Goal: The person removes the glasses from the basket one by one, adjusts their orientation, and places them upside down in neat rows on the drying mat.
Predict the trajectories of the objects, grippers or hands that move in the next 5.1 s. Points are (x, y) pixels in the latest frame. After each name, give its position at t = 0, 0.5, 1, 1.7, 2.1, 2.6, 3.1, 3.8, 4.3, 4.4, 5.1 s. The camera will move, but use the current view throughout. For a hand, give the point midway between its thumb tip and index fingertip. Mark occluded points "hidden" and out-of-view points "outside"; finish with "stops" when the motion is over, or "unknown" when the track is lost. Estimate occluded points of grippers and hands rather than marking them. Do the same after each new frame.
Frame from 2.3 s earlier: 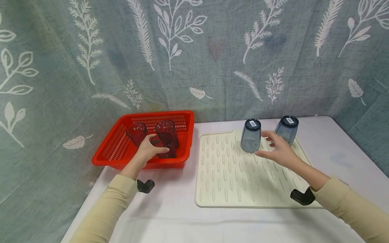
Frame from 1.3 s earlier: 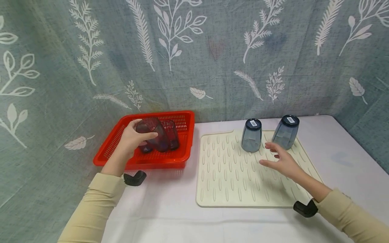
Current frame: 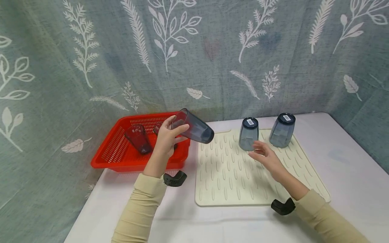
blue-gray translucent glass: (193, 127) (210, 134) (220, 141) (228, 146) (230, 146) (232, 146) (232, 147) (228, 145) (221, 141) (220, 140) (217, 138)
left hand: (174, 120) (190, 127) (200, 134) (206, 139) (207, 139) (206, 143) (205, 147) (197, 148) (196, 152) (195, 153) (189, 148)
right hand: (244, 147) (239, 146) (234, 146) (231, 147) (231, 147) (233, 145) (235, 141) (229, 132) (218, 129) (216, 129) (207, 129)

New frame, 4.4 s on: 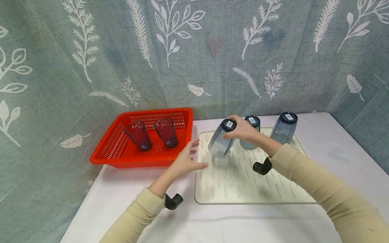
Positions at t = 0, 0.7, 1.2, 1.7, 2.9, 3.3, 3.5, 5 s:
left hand: (197, 151) (190, 146) (185, 141) (183, 139) (165, 129) (157, 123) (155, 121) (155, 116)
right hand: (217, 127) (209, 126) (207, 126) (209, 124) (226, 96) (236, 100) (239, 101) (266, 133)

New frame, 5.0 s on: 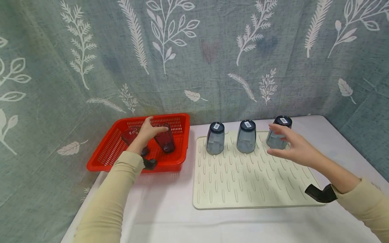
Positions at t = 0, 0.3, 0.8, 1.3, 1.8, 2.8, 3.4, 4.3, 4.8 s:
blue-gray translucent glass: (163, 138) (163, 138) (163, 138) (163, 138) (163, 138) (161, 134) (158, 122) (183, 124) (200, 133)
left hand: (152, 122) (152, 123) (152, 126) (152, 130) (153, 129) (151, 125) (145, 113) (160, 116) (176, 126)
right hand: (260, 137) (262, 142) (262, 151) (260, 155) (260, 156) (259, 158) (259, 159) (256, 157) (253, 155)

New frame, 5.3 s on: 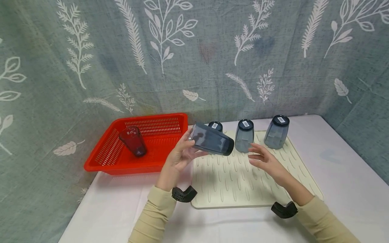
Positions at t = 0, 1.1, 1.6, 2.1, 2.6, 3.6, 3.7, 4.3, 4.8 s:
blue-gray translucent glass: (211, 140) (225, 151) (232, 154) (234, 155) (236, 153) (250, 148) (251, 148) (263, 151) (275, 151)
left hand: (188, 134) (203, 145) (210, 149) (212, 150) (212, 149) (204, 152) (204, 151) (200, 152) (192, 148)
right hand: (242, 151) (236, 150) (235, 150) (236, 151) (237, 151) (254, 141) (256, 140) (264, 138) (271, 138)

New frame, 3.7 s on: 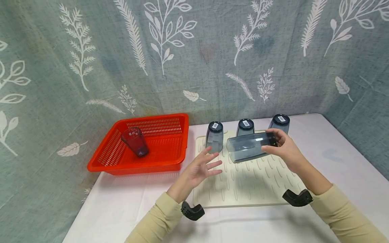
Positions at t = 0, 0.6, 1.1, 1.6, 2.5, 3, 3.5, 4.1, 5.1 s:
blue-gray translucent glass: (251, 147) (263, 150) (274, 149) (282, 152) (289, 153) stops
left hand: (204, 151) (201, 151) (193, 147) (177, 138) (131, 123) (114, 121) (113, 123) (116, 129) (121, 133)
right hand: (256, 139) (264, 137) (271, 137) (276, 140) (279, 143) (278, 144) (279, 143) (278, 139) (266, 147)

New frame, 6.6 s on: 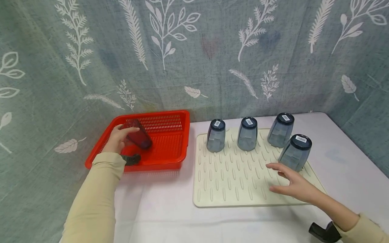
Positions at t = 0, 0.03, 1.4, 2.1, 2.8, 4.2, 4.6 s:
blue-gray translucent glass: (138, 134) (138, 134) (166, 119) (190, 127) (208, 135) (232, 151) (235, 152)
left hand: (124, 126) (124, 125) (142, 112) (166, 122) (183, 130) (209, 146) (211, 148)
right hand: (259, 175) (259, 175) (257, 161) (253, 154) (247, 152) (237, 148) (238, 149)

